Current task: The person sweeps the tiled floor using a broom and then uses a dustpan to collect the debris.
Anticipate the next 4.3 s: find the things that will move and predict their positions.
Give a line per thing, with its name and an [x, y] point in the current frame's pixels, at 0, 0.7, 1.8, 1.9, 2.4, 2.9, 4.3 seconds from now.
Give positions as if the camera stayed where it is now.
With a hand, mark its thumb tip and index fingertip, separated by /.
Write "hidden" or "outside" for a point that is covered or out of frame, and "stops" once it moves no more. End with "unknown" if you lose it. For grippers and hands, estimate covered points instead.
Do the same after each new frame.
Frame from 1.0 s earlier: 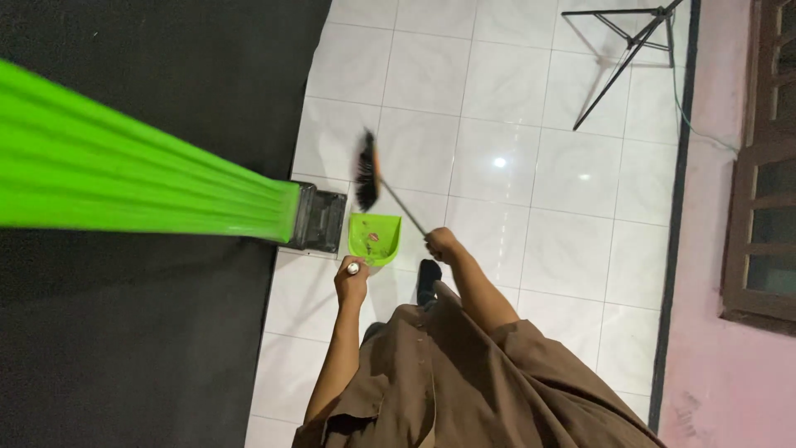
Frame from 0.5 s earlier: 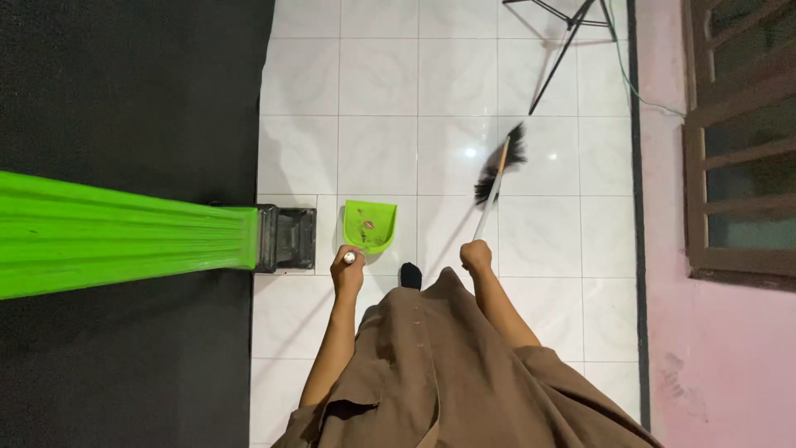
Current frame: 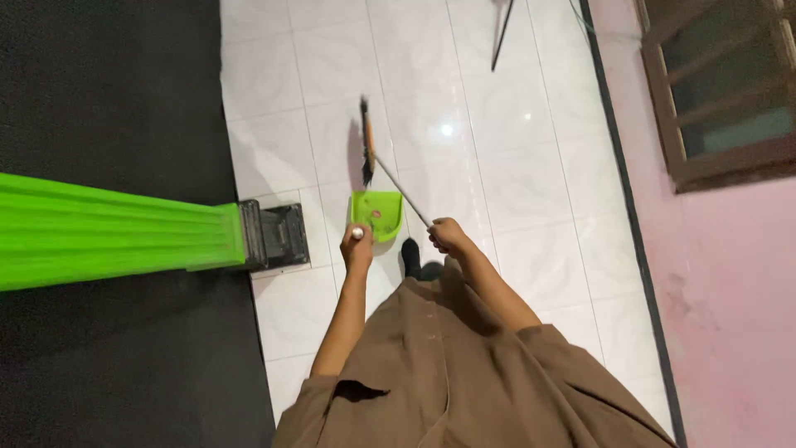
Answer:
broom with black bristles: [377, 159] [394, 155] [456, 104] [436, 117] [501, 103] [547, 32] [493, 111]
left hand: [368, 227]/[366, 229] [377, 203]/[362, 217] [438, 143]/[437, 159] [434, 136]/[435, 150] [472, 106]/[469, 123] [510, 100]/[506, 117] [451, 166]/[450, 182]
right hand: [431, 230]/[429, 231] [434, 225]/[435, 229] [482, 176]/[482, 181] [477, 171]/[477, 177] [527, 161]/[525, 165] [573, 116]/[568, 119] [504, 178]/[500, 171]

